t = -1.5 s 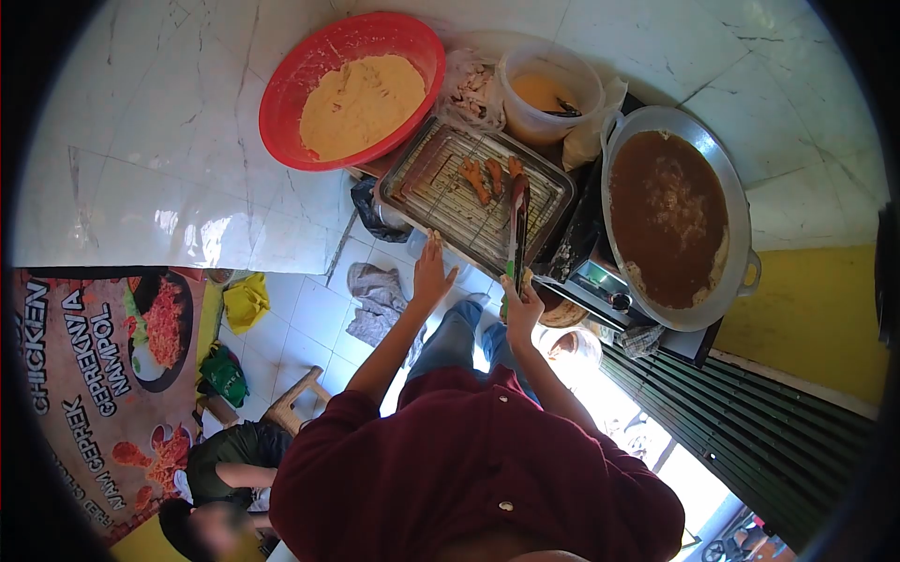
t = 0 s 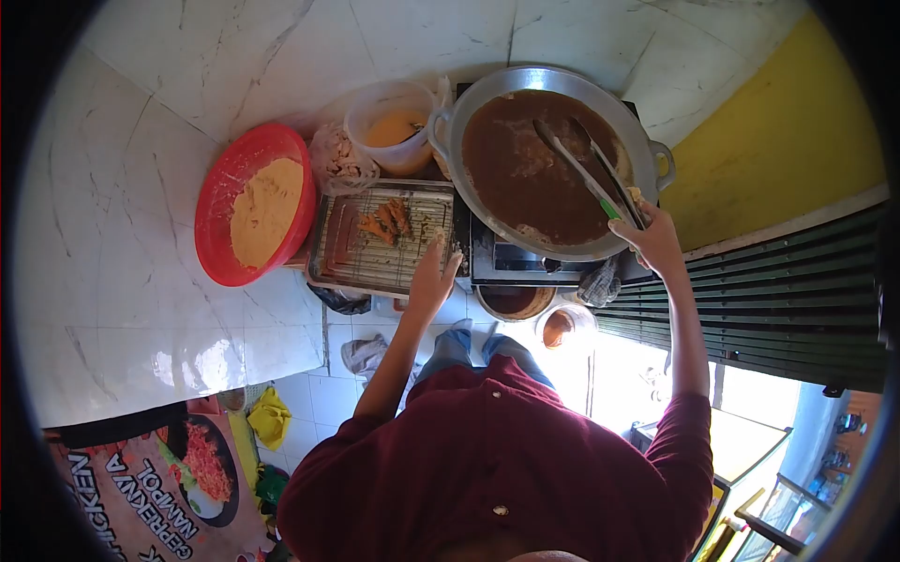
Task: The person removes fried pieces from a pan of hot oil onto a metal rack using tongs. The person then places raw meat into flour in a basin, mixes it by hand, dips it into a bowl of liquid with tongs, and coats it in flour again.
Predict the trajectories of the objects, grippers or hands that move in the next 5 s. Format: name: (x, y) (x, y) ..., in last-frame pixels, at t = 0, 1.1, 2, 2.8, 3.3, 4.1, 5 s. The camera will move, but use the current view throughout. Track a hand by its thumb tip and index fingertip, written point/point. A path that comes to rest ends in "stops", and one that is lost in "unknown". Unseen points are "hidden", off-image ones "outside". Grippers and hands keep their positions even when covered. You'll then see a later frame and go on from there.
metal tongs with green grip: (591, 171) (574, 166) (607, 186) (579, 169) (599, 181) (567, 148) (569, 154)
battered fried chicken piece: hidden hidden hidden (528, 136) (553, 147) hidden hidden
left hand: (456, 257)/(440, 236) (467, 262)/(452, 250) stops
right hand: (614, 224)/(623, 210) (590, 182)/(592, 185) (625, 209)/(635, 204) (601, 198)/(606, 195) (622, 208)/(624, 203) (584, 168)/(599, 166) (599, 174)/(596, 141)

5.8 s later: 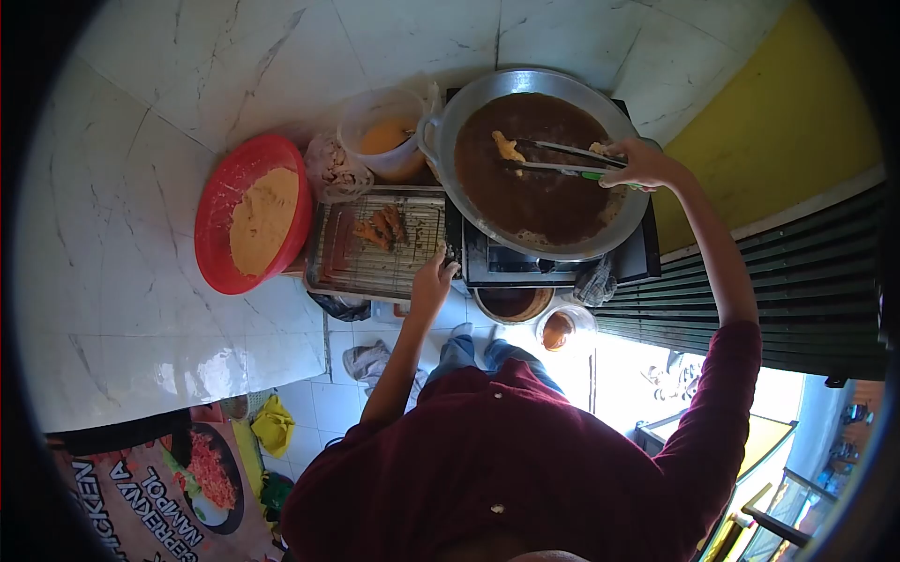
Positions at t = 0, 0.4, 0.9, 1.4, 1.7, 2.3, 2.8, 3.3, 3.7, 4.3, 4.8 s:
metal tongs with green grip: (568, 159) (587, 178) (620, 178) (588, 153) (584, 140) (611, 158) (638, 216) (559, 197) (390, 270) (394, 257) (398, 258)
battered fried chicken piece: (506, 148) (539, 169) hidden hidden hidden hidden hidden hidden hidden hidden hidden
left hand: (455, 265)/(442, 245) (455, 264)/(442, 244) (456, 264)/(442, 245) (456, 264)/(442, 247) (459, 263)/(444, 249) (456, 264)/(442, 244) (456, 267)/(441, 249) (430, 298)/(416, 282) (380, 333)/(369, 324) (346, 318)/(341, 309) (342, 306)/(327, 292)
right hand: (607, 185)/(611, 158) (626, 206)/(631, 173) (647, 200)/(655, 191) (610, 174)/(615, 163) (611, 164)/(617, 145) (636, 188)/(647, 164) (655, 273)/(664, 258) (589, 260)/(589, 247) (416, 318)/(422, 308) (383, 291)/(405, 271) (392, 292)/(414, 265)

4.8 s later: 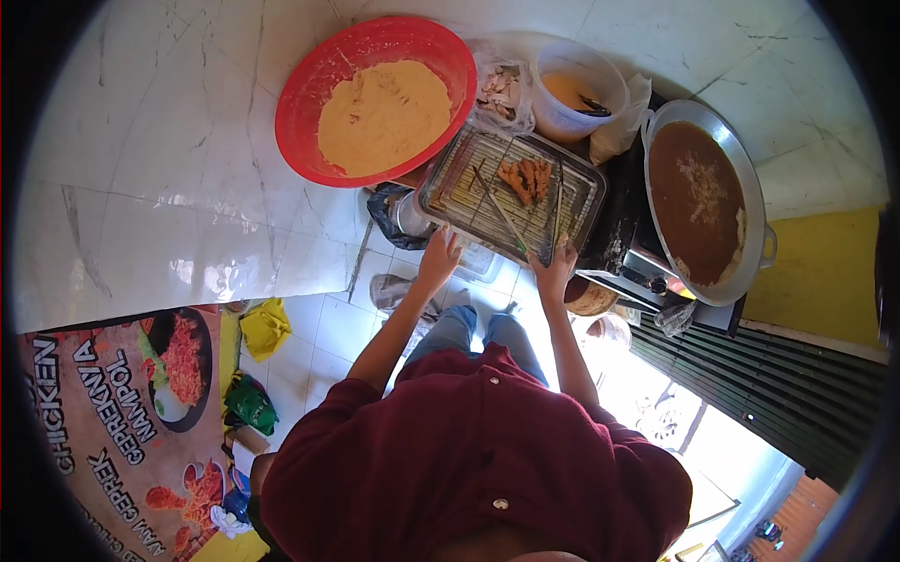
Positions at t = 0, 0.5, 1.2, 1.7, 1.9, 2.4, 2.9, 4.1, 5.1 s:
left hand: (461, 247)/(447, 224) (432, 246)/(427, 241) (443, 117)/(437, 124) (476, 69)/(475, 58) (479, 60)/(479, 51) (490, 73)/(493, 72) (501, 78)/(498, 78) (473, 59)/(467, 56) (387, 110)/(382, 104)
right hand: (529, 255)/(563, 237) (526, 235)/(532, 229) (513, 109)/(519, 110) (508, 101)/(516, 107) (502, 111)/(509, 118) (489, 103)/(501, 100) (503, 119)/(513, 124) (491, 78)/(511, 71) (423, 80)/(433, 85)

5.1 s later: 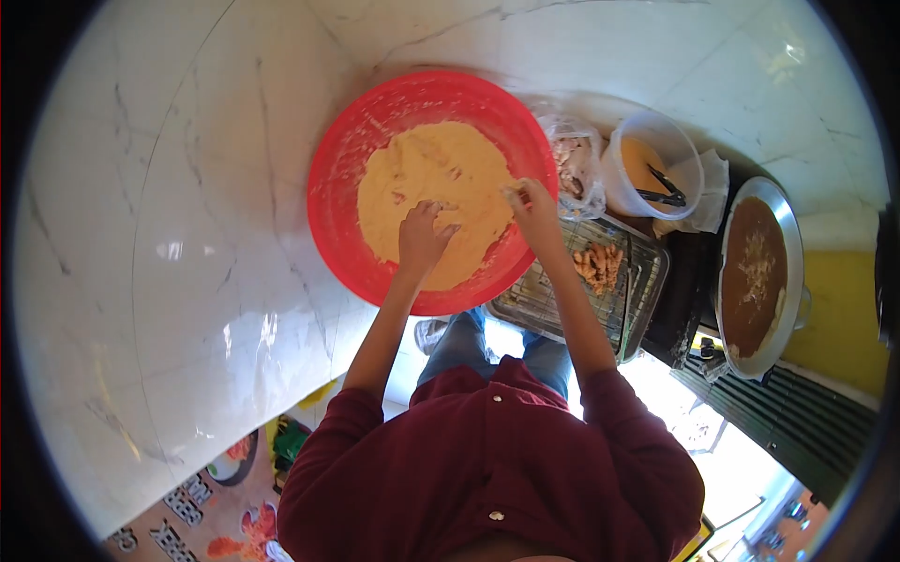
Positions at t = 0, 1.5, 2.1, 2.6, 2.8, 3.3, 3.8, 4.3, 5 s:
raw chicken piece: hidden (565, 171) (586, 178) (456, 199) (457, 229) (458, 228) hidden hidden hidden
left hand: (459, 223)/(449, 211) (568, 139)/(571, 131) (531, 136)/(532, 121) (417, 234)/(409, 224) (425, 254)/(415, 242) (436, 258)/(437, 238) (419, 240)/(413, 234) (404, 229)/(393, 225) (392, 218)/(384, 216)
right hand: (505, 191)/(513, 191) (552, 180)/(560, 194) (586, 197)/(581, 204) (472, 211)/(479, 205) (468, 230)/(474, 221) (455, 226)/(471, 220) (465, 243)/(471, 224) (479, 220)/(484, 206) (508, 215)/(505, 197)

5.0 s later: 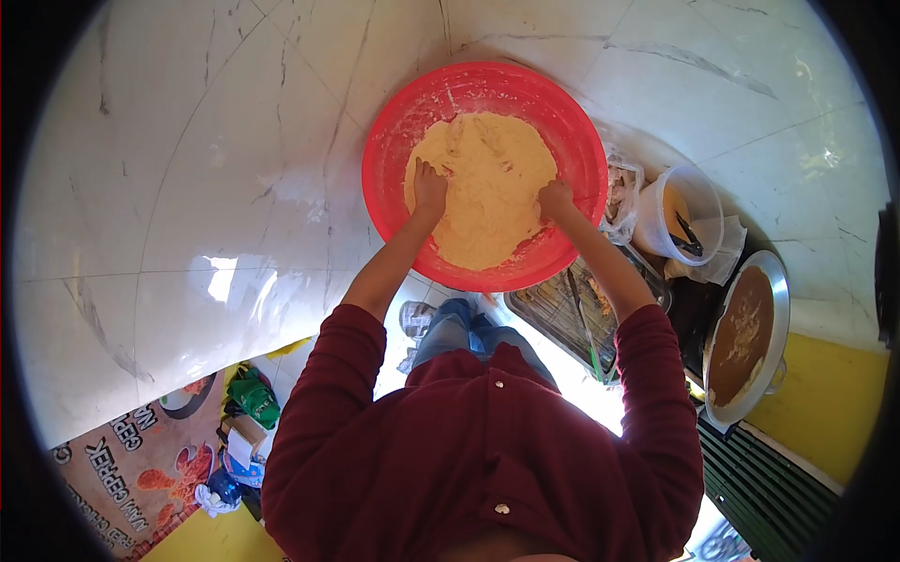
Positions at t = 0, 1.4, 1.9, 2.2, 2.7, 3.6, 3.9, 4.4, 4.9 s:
left hand: (439, 189)/(430, 185) (462, 220)/(456, 210) (470, 237)/(459, 219) (477, 214)/(458, 208) (460, 213)/(450, 201) (467, 200)/(455, 182) (482, 233)/(472, 211) (481, 228)/(465, 204) (426, 188)/(420, 181)
right hand: (547, 219)/(548, 202) (503, 221)/(509, 210) (497, 231)/(508, 219) (508, 200)/(516, 203) (483, 230)/(502, 214) (520, 188)/(528, 174) (499, 224)/(508, 210) (511, 198)/(519, 183) (541, 174)/(545, 163)

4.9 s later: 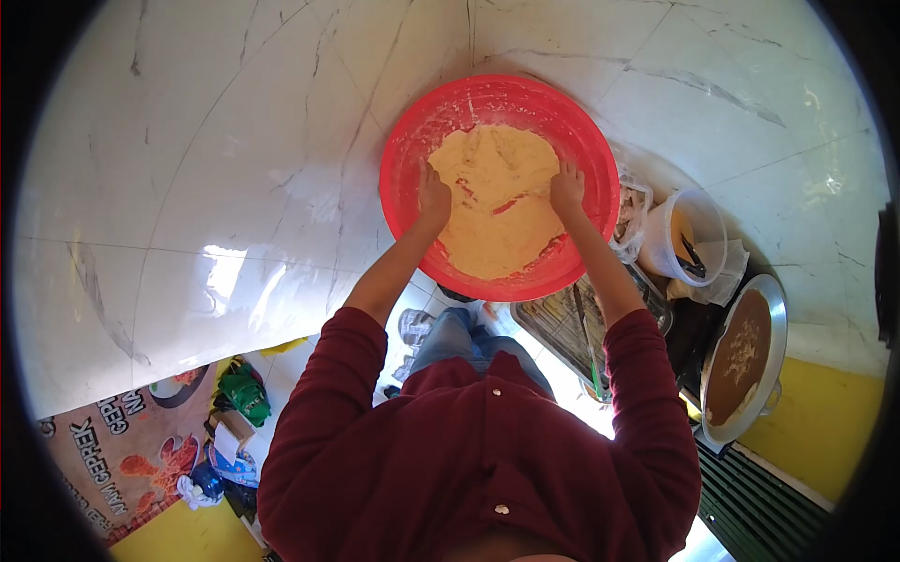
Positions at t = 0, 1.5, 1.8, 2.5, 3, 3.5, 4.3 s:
left hand: (441, 195)/(435, 187) (472, 219)/(464, 200) (463, 211)/(458, 198) (474, 220)/(471, 204) (460, 209)/(451, 185) (473, 239)/(466, 217) (467, 226)/(464, 215)
right hand: (553, 189)/(558, 179) (495, 225)/(506, 216) (495, 216)/(511, 210) (505, 223)/(513, 213) (538, 203)/(550, 197) (508, 211)/(519, 199) (531, 237)/(537, 220)

